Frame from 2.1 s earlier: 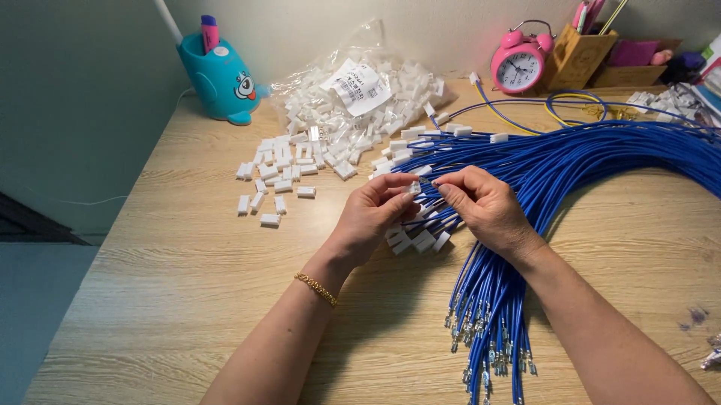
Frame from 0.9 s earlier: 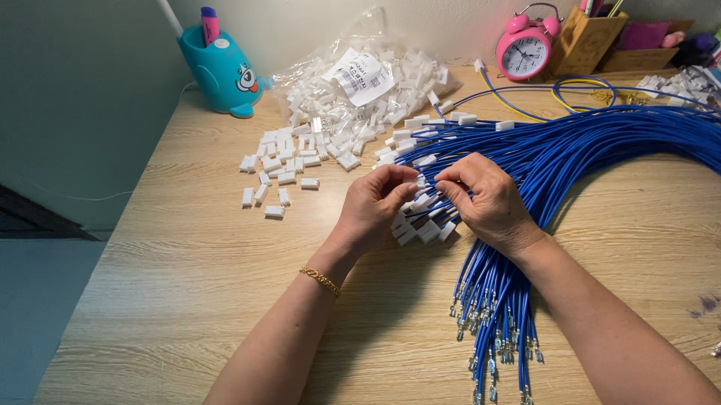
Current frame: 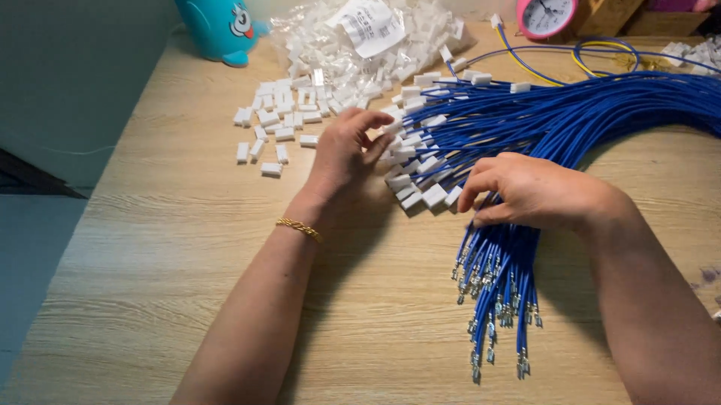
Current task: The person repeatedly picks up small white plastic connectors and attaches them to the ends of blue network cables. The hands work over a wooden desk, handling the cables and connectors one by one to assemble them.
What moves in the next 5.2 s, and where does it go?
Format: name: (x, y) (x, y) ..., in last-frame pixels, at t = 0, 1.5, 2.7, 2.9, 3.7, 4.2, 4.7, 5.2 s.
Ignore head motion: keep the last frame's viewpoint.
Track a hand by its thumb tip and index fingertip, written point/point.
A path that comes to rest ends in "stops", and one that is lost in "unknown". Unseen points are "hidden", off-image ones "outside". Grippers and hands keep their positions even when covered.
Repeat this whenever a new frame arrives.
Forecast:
white plastic connector: (309, 141) (401, 121) (418, 137) (418, 137) (420, 146) stops
blue cable: hidden (439, 147) (455, 132) (455, 133) (446, 147) stops
left hand: (391, 136)/(390, 122) (395, 116)/(403, 102) (424, 151)/(424, 126) (425, 150)/(425, 126) (438, 154)/(434, 126) (435, 161)/(427, 123) stops
right hand: (471, 227)/(461, 217) (456, 142)/(442, 140) (469, 127)/(467, 133) (471, 126)/(468, 133) (455, 137)/(454, 144) stops

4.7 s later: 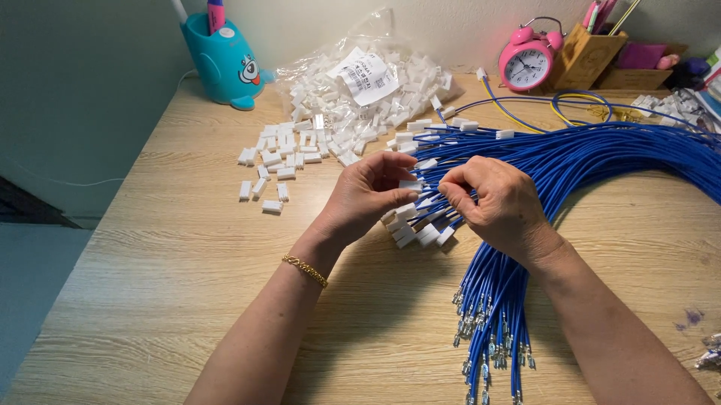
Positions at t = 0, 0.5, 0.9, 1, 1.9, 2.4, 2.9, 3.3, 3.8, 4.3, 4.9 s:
white plastic connector: (410, 186) (411, 188) (420, 184) (420, 187) (389, 187) (383, 189) (375, 191) (375, 191) hidden hidden hidden
white plastic connector: (272, 206) (272, 206) (272, 206) (272, 206) (272, 206) (272, 206) (272, 206) (273, 205) (404, 168) (423, 177) (425, 179)
blue cable: (434, 187) (433, 190) (436, 186) (434, 189) (411, 186) (405, 187) (398, 188) (398, 188) hidden hidden hidden
blue cable: hidden hidden hidden hidden hidden (468, 272) (457, 187) (444, 190) (457, 177) (460, 177) (459, 184)
left hand: (424, 197)/(417, 161) (423, 200)/(418, 163) (417, 182)/(416, 160) (417, 185)/(414, 161) (390, 180)/(393, 163) (385, 174)/(394, 162) (356, 180)/(363, 168) (274, 212)/(276, 209) (402, 177)/(406, 159) (424, 179)/(429, 167) (424, 184)/(432, 171)
right hand: (444, 182)/(445, 188) (443, 182)/(442, 189) (442, 182)/(441, 185) (441, 183)/(439, 187) (468, 257)/(458, 252) (467, 277)/(472, 269) (464, 192)/(461, 189) (451, 197)/(450, 192) (467, 180)/(466, 179) (470, 173)/(468, 186) (472, 180)/(469, 198)

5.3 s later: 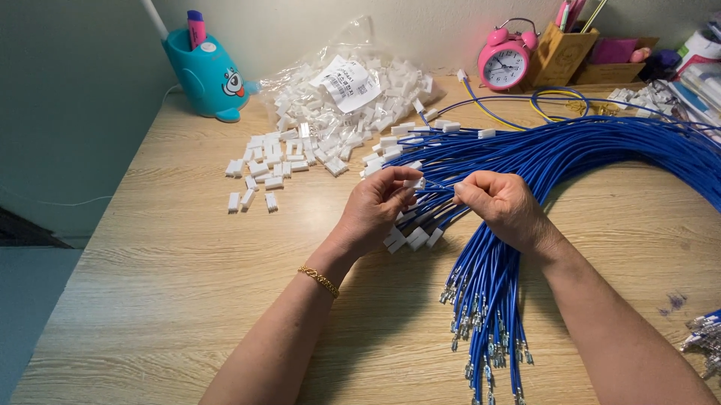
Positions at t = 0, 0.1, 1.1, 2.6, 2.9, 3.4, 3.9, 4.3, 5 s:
white plastic connector: (415, 183) (415, 184) (416, 186) (364, 199) stops
white plastic connector: (270, 201) (270, 201) (270, 201) hidden hidden hidden (391, 169) (383, 163) (406, 172)
blue cable: (448, 187) (448, 189) (441, 187) (385, 194) stops
blue cable: hidden hidden hidden hidden (456, 259) (446, 222) (424, 183) (435, 137) (450, 161)
left hand: (413, 189)/(422, 174) (415, 189)/(424, 174) (414, 190)/(425, 175) (297, 179)/(279, 165) (285, 187)/(278, 183) (297, 169)/(291, 170) (392, 159)/(399, 143) (396, 164)/(395, 140) (421, 185)/(417, 163)
right hand: (459, 185)/(459, 205) (458, 185)/(459, 205) (451, 191)/(448, 194) (477, 255)/(468, 251) (453, 252)/(464, 253) (453, 218)/(452, 218) (428, 181)/(424, 175) (443, 145)/(443, 137) (462, 164)/(462, 151)

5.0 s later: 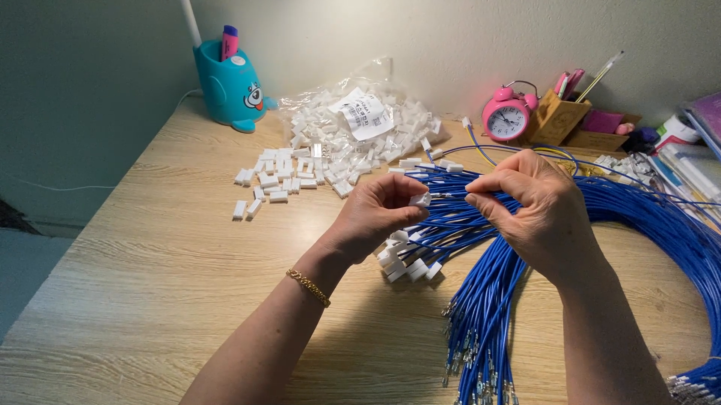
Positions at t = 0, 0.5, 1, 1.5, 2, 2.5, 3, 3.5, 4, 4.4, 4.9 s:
white plastic connector: (420, 200) (420, 197) (424, 200) (426, 205) (413, 213) (412, 214) (412, 214) hidden hidden hidden hidden
white plastic connector: (254, 207) (254, 207) (254, 207) (254, 207) (254, 207) (296, 211) (352, 216) (433, 223) (424, 182) (426, 192) (425, 195)
blue cable: (460, 196) (457, 194) (448, 200) (442, 206) (435, 210) (433, 212) hidden hidden hidden hidden hidden
blue cable: hidden hidden hidden hidden hidden hidden (456, 304) (468, 308) (445, 249) (476, 194) (444, 197)
left hand: (427, 215)/(425, 194) (424, 209)/(427, 190) (426, 214)/(425, 183) (433, 217)/(432, 182) (304, 173)/(318, 181) (242, 204)/(247, 200) (373, 200)/(365, 194) (438, 227)/(431, 220) (430, 192)/(434, 170) (428, 197)/(433, 176) (429, 206)/(428, 178)
right hand: (469, 200)/(471, 188) (465, 195)/(467, 190) (455, 199)/(456, 196) (444, 200)/(447, 204) (440, 211)/(441, 209) (467, 283)/(463, 277) (456, 298)/(461, 298) (472, 319)/(471, 308) (447, 253)/(449, 250) (467, 203)/(461, 202) (440, 199)/(444, 197)

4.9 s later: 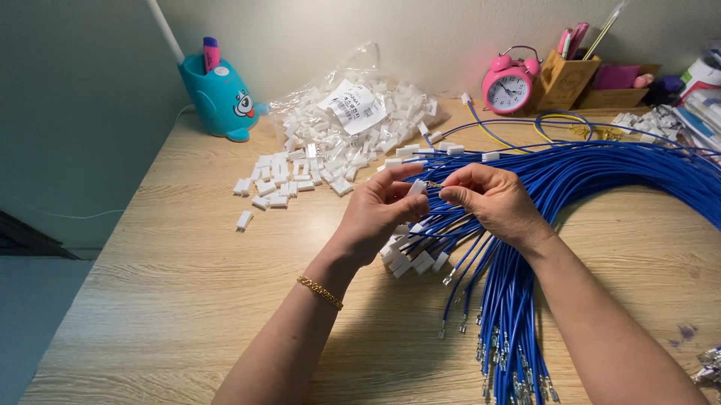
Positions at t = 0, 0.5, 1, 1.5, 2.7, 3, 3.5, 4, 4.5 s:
white plastic connector: (417, 189) (400, 176) (406, 179) (410, 179) (426, 195) (410, 188) hidden hidden hidden
white plastic connector: (243, 220) (243, 220) (243, 220) (243, 220) (243, 220) (243, 220) (251, 212) (259, 203) (408, 191)
blue cable: (442, 187) (439, 183) (437, 186) (435, 186) (436, 196) (429, 197) hidden hidden hidden
blue cable: hidden hidden hidden hidden hidden hidden (456, 287) (445, 199) (452, 190)
left hand: (426, 199)/(422, 168) (394, 175)/(402, 165) (407, 179)/(401, 168) (407, 178)/(404, 167) (424, 193)/(415, 185) (407, 188)/(400, 178) (253, 196)/(242, 185) (260, 208)/(258, 212) (403, 181)/(418, 178)
right hand: (437, 189)/(442, 186) (443, 183)/(442, 188) (443, 181)/(439, 191) (443, 180)/(440, 195) (437, 186)/(438, 198) (437, 198)/(434, 185) (454, 287)/(455, 283) (453, 202)/(448, 199) (456, 192)/(458, 187)

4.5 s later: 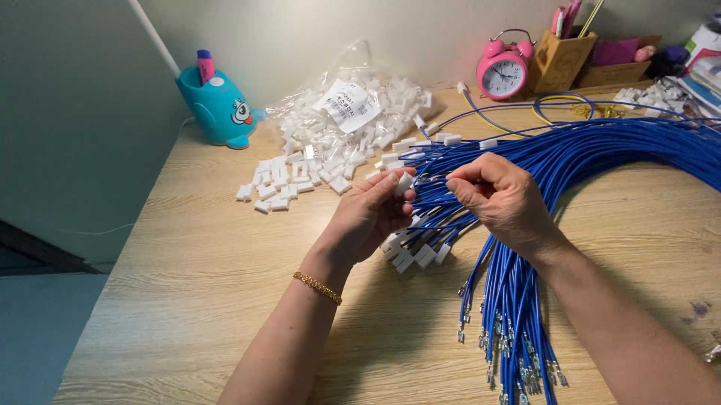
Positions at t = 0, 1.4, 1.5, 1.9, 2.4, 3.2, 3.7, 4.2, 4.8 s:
white plastic connector: (404, 185) (418, 206) (407, 204) hidden hidden hidden hidden hidden hidden
white plastic connector: hidden hidden hidden hidden hidden (306, 188) (391, 181) (401, 185) (402, 190)
blue cable: (445, 180) (431, 203) (427, 204) hidden hidden hidden hidden hidden hidden
blue cable: hidden hidden hidden hidden (453, 248) (430, 209) (440, 177) (435, 185) (434, 188)
left hand: (397, 175)/(413, 170) (417, 188)/(424, 201) (409, 187)/(412, 206) (288, 197)/(294, 185) (285, 202)/(281, 200) (307, 192)/(298, 192) (383, 176)/(399, 166) (390, 183)/(404, 180) (392, 184)/(407, 183)
right hand: (450, 182)/(451, 177) (434, 202)/(435, 200) (437, 212)/(432, 191) (486, 265)/(470, 264) (464, 245)/(463, 245) (438, 217)/(434, 207) (451, 185)/(444, 179) (444, 188)/(441, 184) (445, 187)/(444, 189)

